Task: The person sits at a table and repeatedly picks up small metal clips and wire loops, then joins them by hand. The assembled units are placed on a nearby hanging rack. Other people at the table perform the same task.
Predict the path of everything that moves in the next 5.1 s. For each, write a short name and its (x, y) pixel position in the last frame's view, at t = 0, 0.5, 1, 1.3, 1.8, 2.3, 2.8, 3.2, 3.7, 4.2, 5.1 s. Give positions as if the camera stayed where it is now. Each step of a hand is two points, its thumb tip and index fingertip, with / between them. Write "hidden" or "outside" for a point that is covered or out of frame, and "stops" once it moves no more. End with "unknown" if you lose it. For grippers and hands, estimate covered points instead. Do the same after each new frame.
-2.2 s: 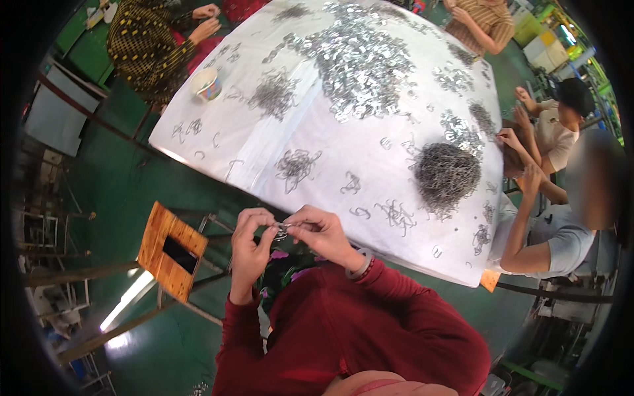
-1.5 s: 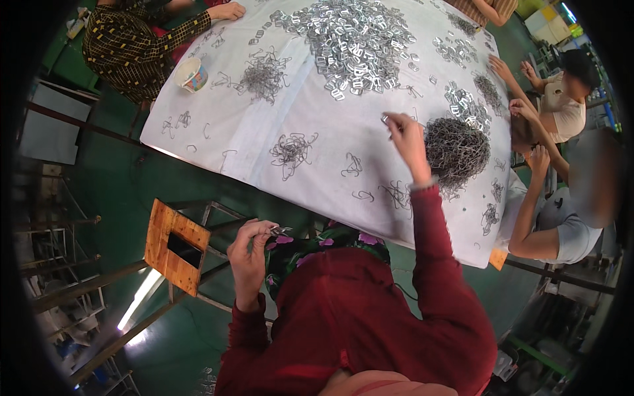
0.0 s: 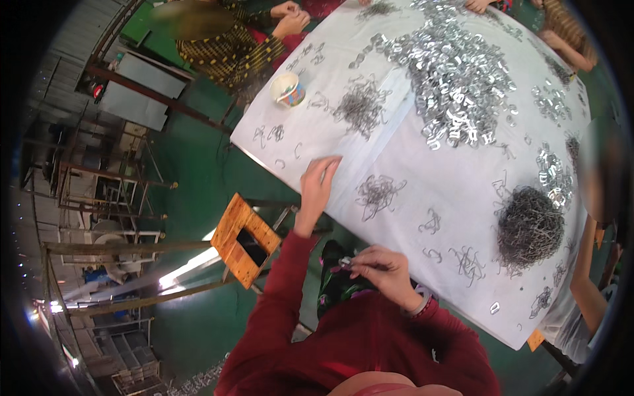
chain of linked metal clips and wire hooks: (347, 264) (342, 273) (342, 283) (344, 276) (350, 269) (348, 272) (349, 277) (359, 265) (361, 261) (336, 268) (345, 265)
flat silver metal clip: (346, 261) (344, 275) (325, 293) (323, 290) hidden hidden hidden hidden hidden hidden hidden
bent wire hook: hidden hidden (348, 168) (346, 179) (336, 177) (336, 177) (336, 177) (336, 177) (336, 177) hidden hidden
flat silver metal clip: hidden hidden hidden hidden hidden hidden (443, 137) (362, 261) (361, 256) (335, 263) hidden
left hand: (332, 165)/(336, 159) (353, 138)/(349, 135) (340, 164)/(339, 162) (347, 187)/(349, 183) (342, 276)/(340, 271) (343, 273)/(341, 271) (345, 280)/(345, 276) (356, 273)/(354, 267) (357, 268)/(356, 262) (335, 179)/(338, 168) (337, 258)/(334, 254)
right hand: (356, 268)/(352, 263) (355, 272)/(349, 268) (353, 280)/(350, 276) (355, 277)/(352, 272) (355, 270)/(353, 264) (404, 201)/(399, 186) (440, 146)/(442, 141) (367, 263)/(365, 254) (367, 262)/(367, 253) (346, 270)/(342, 267) (352, 260)/(350, 252)

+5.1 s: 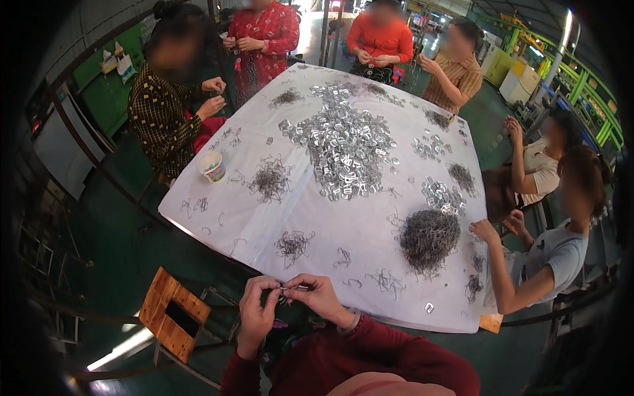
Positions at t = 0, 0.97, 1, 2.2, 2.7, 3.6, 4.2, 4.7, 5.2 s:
flat silver metal clip: hidden (371, 194) (371, 192) (268, 287) (274, 286) (280, 302) (285, 294) hidden hidden
bent wire hook: hidden hidden hidden hidden hidden hidden (280, 274) (290, 289) hidden
left hand: (275, 289)/(272, 285) (278, 305)/(277, 303) (278, 305)/(277, 302) (268, 296)/(268, 293) (275, 300)/(272, 297) (271, 207)/(270, 206) (279, 278)/(278, 275) (289, 290)/(286, 287) (278, 297)/(278, 295)
right hand: (287, 292)/(284, 287) (367, 194)/(369, 189) (367, 194)/(368, 188) (279, 290)/(273, 285) (283, 292)/(278, 284) (290, 304)/(284, 299) (296, 298)/(292, 291) (299, 293)/(298, 288) (361, 198)/(356, 191)

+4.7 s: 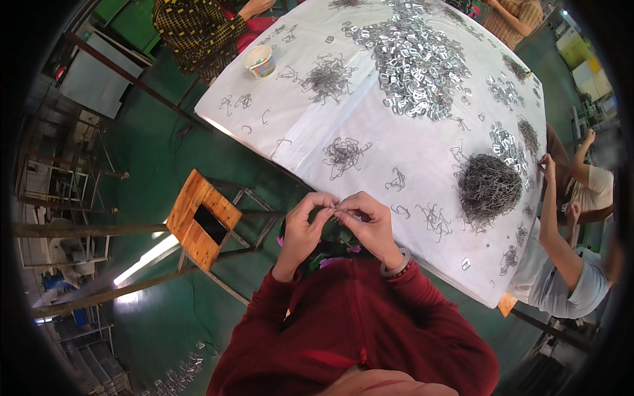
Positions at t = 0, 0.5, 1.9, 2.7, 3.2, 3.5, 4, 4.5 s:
chain of linked metal clips and wire hooks: (335, 211) (325, 213) (316, 215) (317, 227) (322, 217) (329, 217) (329, 212) (324, 224)
flat silver metal clip: hidden (423, 111) (315, 216) (315, 223) (321, 214) hidden hidden hidden
bent wire hook: hidden hidden hidden (315, 109) (311, 132) (322, 207) hidden hidden
left hand: (331, 208)/(329, 204) (317, 214)/(317, 212) (286, 191)/(287, 184) (310, 116)/(308, 116) (308, 138)/(307, 136) (316, 209)/(314, 204) (320, 212)/(320, 209) (314, 221)/(312, 219)
right hand: (342, 214)/(342, 207) (424, 119)/(420, 110) (324, 224)/(320, 217) (328, 230)/(322, 224) (332, 219)/(326, 213) (333, 214)/(329, 208) (345, 203)/(340, 194) (408, 112)/(412, 112)

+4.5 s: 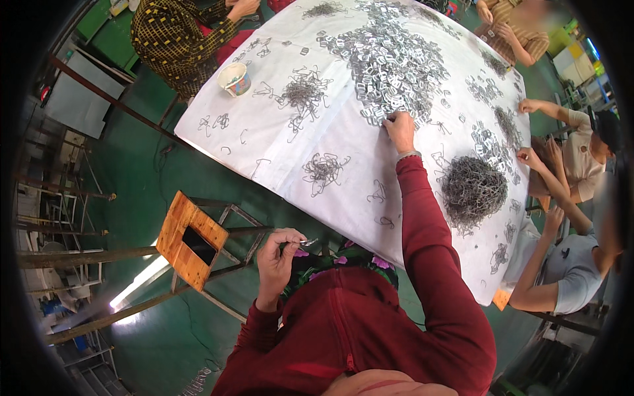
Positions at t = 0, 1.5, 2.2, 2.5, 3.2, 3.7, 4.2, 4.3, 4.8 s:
chain of linked metal clips and wire hooks: (307, 243) (308, 239) (315, 246) (301, 256) (305, 265) (303, 261) (297, 257) (303, 248) (314, 238)
flat silver metal clip: (388, 118) (309, 236) (311, 241) (299, 255) (303, 263) (302, 261) (297, 255) (301, 246) hidden
bent wire hook: hidden hidden hidden hidden hidden (304, 150) (282, 149) (287, 169) (312, 233)
left hand: (297, 241)/(295, 239) (298, 224)/(295, 214) (293, 146)/(294, 142) (284, 141)/(286, 138) (328, 148)/(331, 145) (300, 153)/(299, 150) (277, 158)/(279, 155) (284, 178)/(285, 175) (308, 240)/(305, 235)
right hand: (388, 119)/(392, 118) (320, 242)/(317, 235) (320, 246)/(316, 241) (312, 259)/(307, 255) (315, 266)/(311, 262) (314, 264)/(310, 259) (307, 257)/(304, 254) (308, 250)/(305, 246) (318, 236)/(315, 231)

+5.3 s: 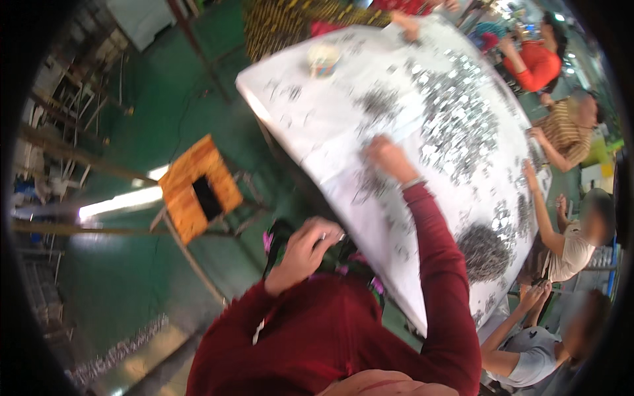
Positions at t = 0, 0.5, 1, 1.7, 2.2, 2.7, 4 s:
flat silver metal clip: hidden hidden hidden hidden hidden (450, 178) (341, 239)
left hand: (333, 234)/(333, 233) (321, 232)/(323, 231) (315, 228)/(316, 223) (313, 225)/(317, 221) (315, 228)/(316, 226) (318, 230)/(318, 229) (334, 182)/(334, 177)
right hand: (374, 155)/(369, 152) (406, 140)/(403, 131) (447, 280)/(446, 278) (445, 208)/(455, 195) (454, 180)/(458, 170) (448, 177)/(451, 172) (348, 244)/(347, 238)

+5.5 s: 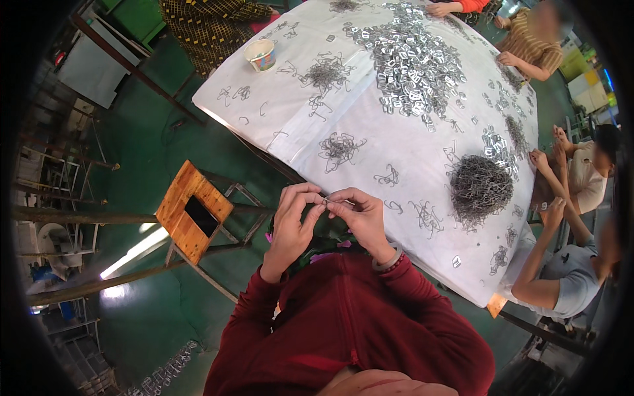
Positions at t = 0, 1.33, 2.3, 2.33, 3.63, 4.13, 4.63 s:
chain of linked metal clips and wire hooks: (326, 202) (314, 210) (321, 210) (321, 208) (317, 201) (316, 206) (308, 206)
flat silver metal clip: hidden (424, 122) (321, 205) (322, 205) hidden hidden hidden
left hand: (321, 206)/(319, 201) (304, 208)/(304, 207) (313, 206)/(309, 198) (308, 199)/(304, 190) (313, 204)/(309, 199) (306, 202)/(306, 200) (298, 204)/(296, 201)
right hand: (331, 205)/(330, 199) (420, 132)/(426, 128) (330, 210)/(326, 201) (331, 209)/(326, 200) (322, 201)/(321, 193) (338, 197)/(330, 188) (429, 116)/(425, 105)

